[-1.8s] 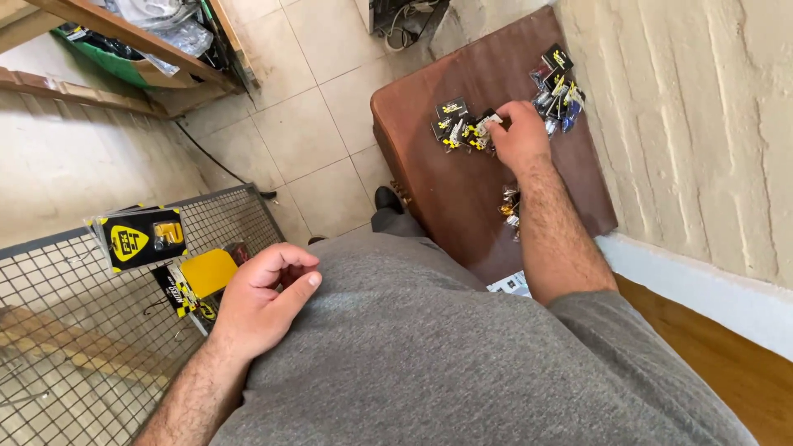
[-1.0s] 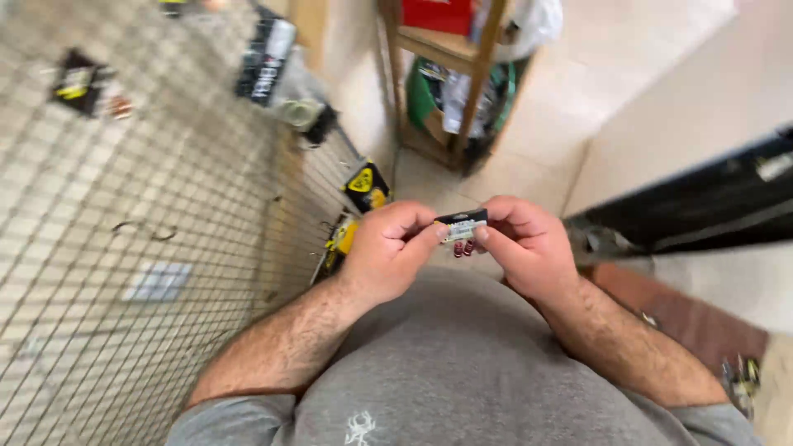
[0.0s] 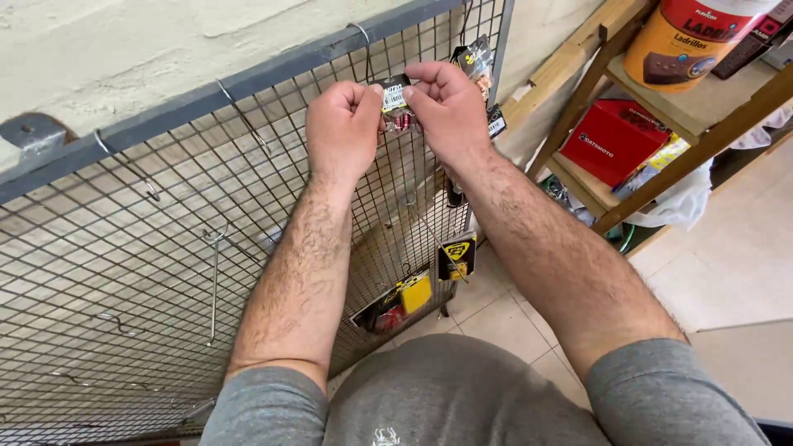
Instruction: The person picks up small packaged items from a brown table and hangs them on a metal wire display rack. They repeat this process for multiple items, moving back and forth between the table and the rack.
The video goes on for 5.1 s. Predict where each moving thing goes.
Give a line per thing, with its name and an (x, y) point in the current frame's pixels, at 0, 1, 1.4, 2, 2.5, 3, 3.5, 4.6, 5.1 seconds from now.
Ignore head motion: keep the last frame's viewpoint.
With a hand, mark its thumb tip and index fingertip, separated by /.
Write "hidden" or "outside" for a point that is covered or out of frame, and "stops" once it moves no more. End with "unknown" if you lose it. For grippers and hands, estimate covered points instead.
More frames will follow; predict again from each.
dark valve cap packet with white label: hidden hidden outside outside (666, 393) (497, 195) (400, 83) (426, 81) (426, 81)
left hand: (376, 87)/(378, 117) (595, 399)/(598, 390) outside outside (641, 380)/(638, 383) (470, 192)/(466, 208) (381, 75)/(389, 94) (524, 288)/(513, 284) (622, 431)/(623, 428)
right hand: (405, 91)/(405, 74) (610, 430)/(613, 427) outside outside (647, 401)/(645, 408) (501, 184)/(498, 197) (411, 69)/(406, 83) (530, 301)/(525, 302) outside

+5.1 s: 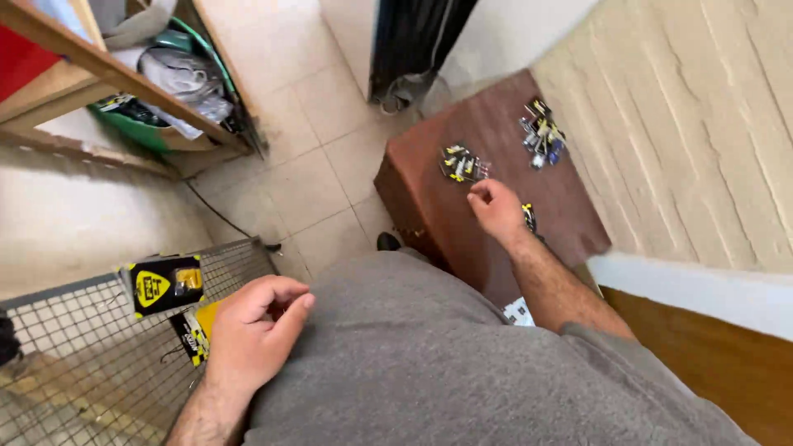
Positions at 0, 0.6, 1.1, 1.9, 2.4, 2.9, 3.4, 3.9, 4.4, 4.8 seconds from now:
red valve cap packet with black card: (475, 170) (479, 176) (348, 239) outside outside outside outside stops
left hand: (308, 299)/(305, 296) (357, 274)/(356, 267) (309, 278)/(307, 259) outside outside outside outside (281, 296)/(283, 294) (355, 259)/(354, 261) (346, 254)/(346, 252)
right hand: (471, 195)/(472, 193) (477, 184)/(490, 184) (348, 255)/(353, 248) outside outside outside outside (397, 207)/(397, 201) (467, 167)/(472, 134) (465, 173)/(472, 174)

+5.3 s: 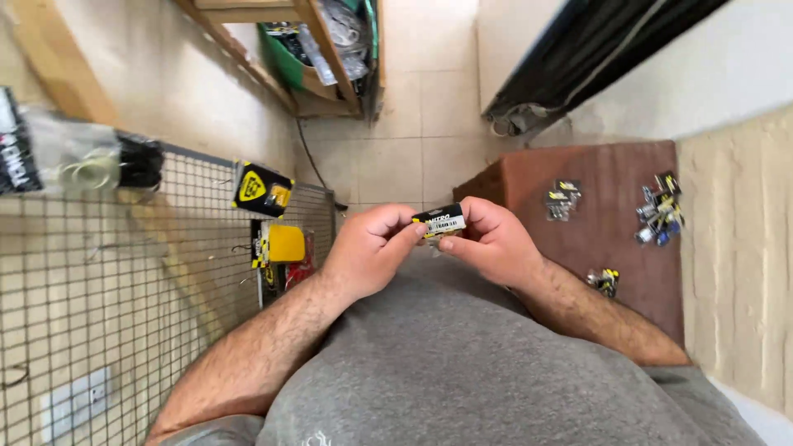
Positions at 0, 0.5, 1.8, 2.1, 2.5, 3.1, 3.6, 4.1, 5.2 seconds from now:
copper valve cap packet with white label: (440, 227) (93, 291) outside outside hidden hidden hidden hidden hidden
dark valve cap packet with black card: (559, 204) (559, 204) (559, 204) (559, 204) (559, 204) (558, 196) (541, 201) (395, 237) outside
left hand: (421, 225)/(422, 232) (102, 277)/(129, 293) outside (9, 359)/(35, 356) (371, 255)/(371, 255) (486, 280)/(484, 281) (439, 274)/(441, 270) (367, 245)/(369, 248) outside
right hand: (439, 243)/(448, 235) (169, 225)/(185, 240) outside (162, 298)/(153, 290) (479, 237)/(482, 232) (559, 208)/(576, 203) (539, 213)/(545, 222) (397, 258)/(408, 253) outside

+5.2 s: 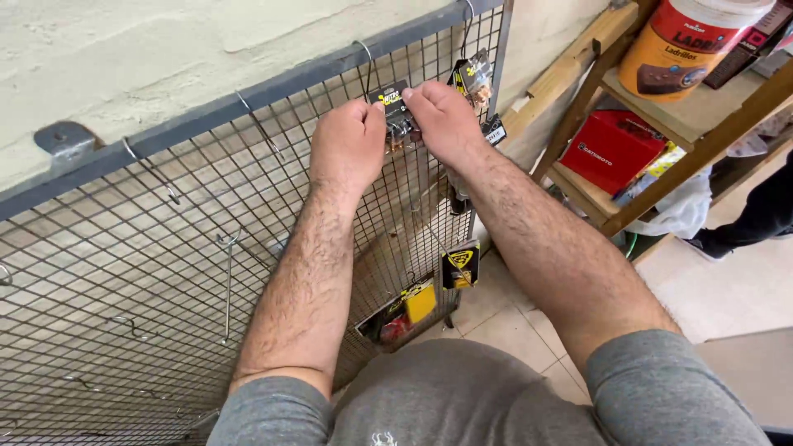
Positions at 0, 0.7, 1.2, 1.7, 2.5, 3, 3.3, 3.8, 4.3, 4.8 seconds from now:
copper valve cap packet with black card: outside outside outside outside outside (609, 364) (564, 327) (483, 209) (409, 101) (408, 105)
left hand: (377, 103)/(373, 140) (500, 290)/(475, 298) (628, 431)/(612, 425) outside outside (606, 342)/(604, 355) (552, 308)/(551, 320) (463, 207)/(462, 224) (391, 101)/(399, 126) (383, 110)/(394, 118)
right hand: (406, 90)/(419, 117) (497, 296)/(501, 299) outside outside outside (638, 375)/(627, 379) (592, 327)/(584, 337) (498, 210)/(497, 226) (426, 96)/(429, 114) (430, 103)/(430, 115)

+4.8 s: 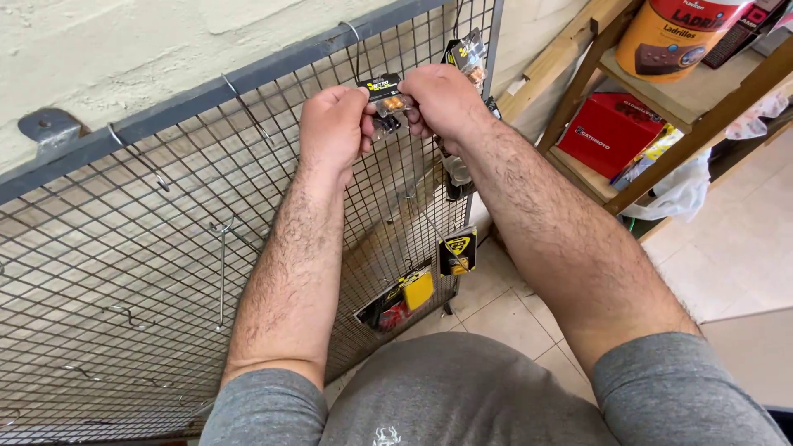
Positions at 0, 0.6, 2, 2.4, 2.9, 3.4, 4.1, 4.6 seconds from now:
left hand: (361, 100)/(372, 108) (468, 259)/(466, 264) outside outside outside outside outside outside
right hand: (409, 92)/(409, 104) (513, 302)/(510, 307) outside outside outside outside outside outside

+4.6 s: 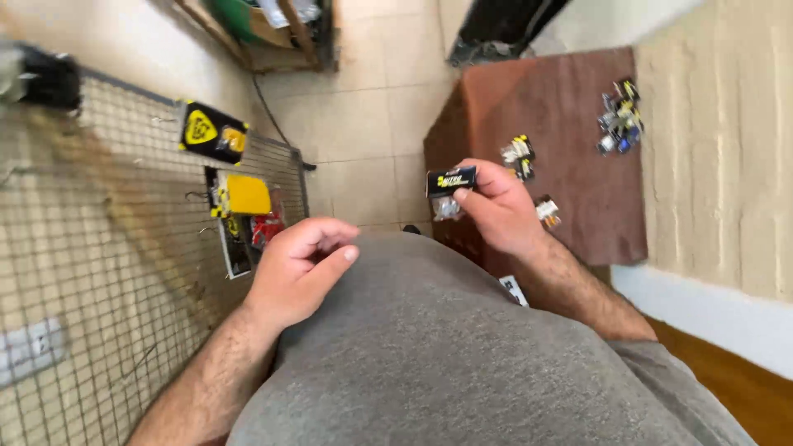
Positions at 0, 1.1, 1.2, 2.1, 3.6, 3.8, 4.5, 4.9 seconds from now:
silver valve cap packet with black card: (450, 191) outside outside outside hidden hidden outside outside
gold valve cap packet with black card: (522, 167) hidden hidden hidden (520, 168) (492, 173) (30, 379) outside
left hand: (352, 249)/(356, 234) outside outside outside (392, 262)/(395, 245) (385, 250)/(387, 231) (17, 399)/(26, 391) outside
right hand: (453, 193)/(446, 183) outside outside outside (516, 178)/(521, 179) (488, 183)/(492, 177) (84, 331)/(94, 328) outside

